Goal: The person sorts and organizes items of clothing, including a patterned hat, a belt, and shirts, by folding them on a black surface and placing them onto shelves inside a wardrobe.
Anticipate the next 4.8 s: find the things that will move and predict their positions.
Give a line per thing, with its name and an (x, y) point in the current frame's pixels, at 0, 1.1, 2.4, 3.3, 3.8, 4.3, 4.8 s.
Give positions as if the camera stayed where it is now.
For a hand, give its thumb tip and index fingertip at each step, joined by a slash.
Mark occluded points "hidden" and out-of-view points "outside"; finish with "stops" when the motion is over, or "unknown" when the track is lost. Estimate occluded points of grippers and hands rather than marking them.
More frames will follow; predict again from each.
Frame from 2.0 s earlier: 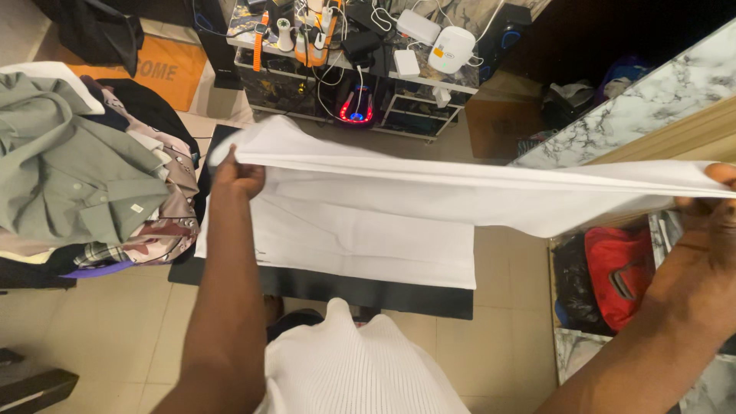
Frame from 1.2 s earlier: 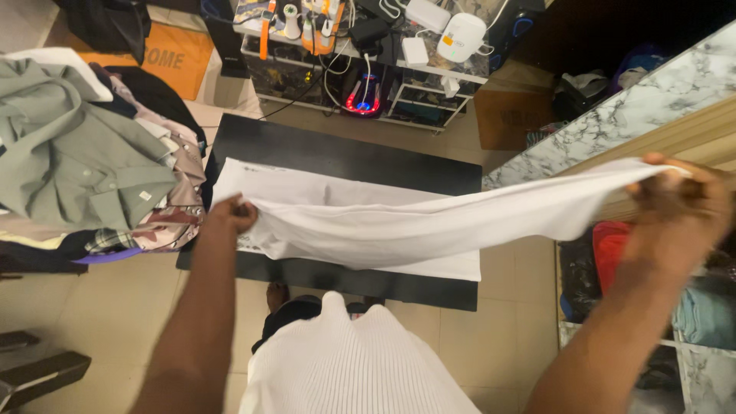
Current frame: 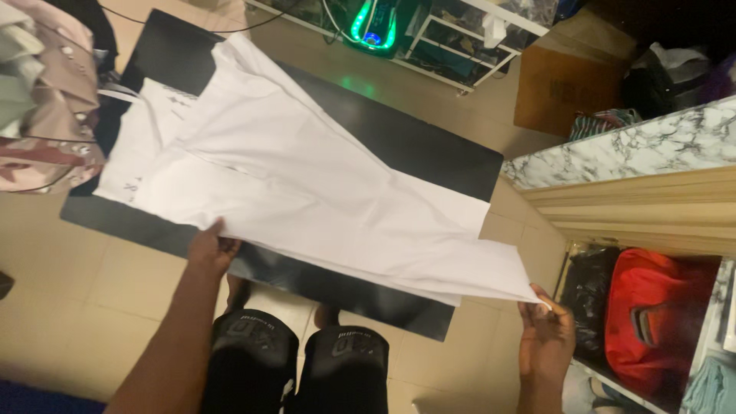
white drawstring trousers: (328, 201) (276, 184) (336, 207) (345, 225) (342, 222) (284, 267) (285, 191)
left hand: (221, 220)/(223, 222) (289, 259)/(292, 262) (218, 197)/(222, 199) (270, 236)/(300, 242) (258, 221)/(273, 213) (159, 146)/(158, 140) (245, 151)/(238, 133)
right hand: (540, 307)/(543, 301) (417, 255)/(413, 248) (481, 309)/(483, 292) (511, 308)/(517, 295) (537, 314)/(545, 306) (556, 313)/(562, 311) (509, 250)/(513, 249)

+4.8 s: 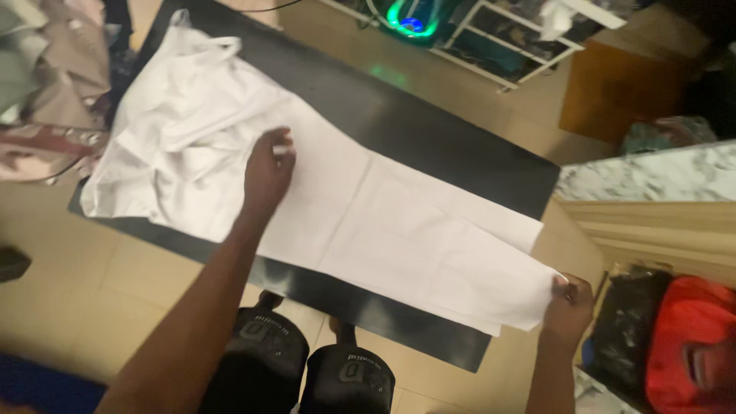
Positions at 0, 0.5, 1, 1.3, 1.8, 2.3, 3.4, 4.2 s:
white drawstring trousers: (322, 201) (330, 207) (324, 187) (310, 184) (301, 192) (299, 188) (267, 185) (293, 212)
left hand: (284, 157)/(279, 137) (156, 218)/(133, 196) (224, 92)/(204, 76) (162, 97)/(148, 82) (126, 231)/(109, 227) (136, 236)/(153, 235) (106, 237)/(80, 237) (262, 187)/(259, 164)
right hand: (555, 282)/(560, 281) (574, 281)/(583, 283) (313, 211)/(313, 188) (268, 210)/(268, 188) (182, 237)/(187, 221) (181, 227)/(173, 223) (250, 79)/(254, 64) (502, 281)/(508, 263)

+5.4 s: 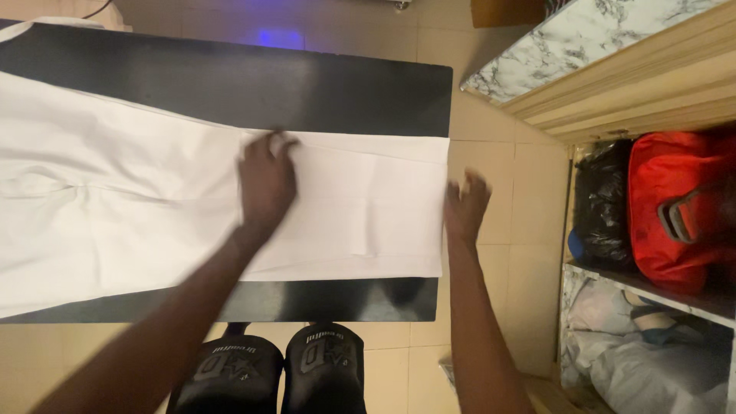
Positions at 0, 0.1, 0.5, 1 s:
white drawstring trousers: (195, 201) (195, 201) (213, 191) (182, 198)
left hand: (291, 160)/(296, 149) (327, 196)/(336, 184) (373, 253)/(395, 233) (369, 248)/(377, 226)
right hand: (451, 182)/(459, 175) (448, 204)/(441, 206) (455, 223)/(438, 224) (462, 228)/(458, 215)

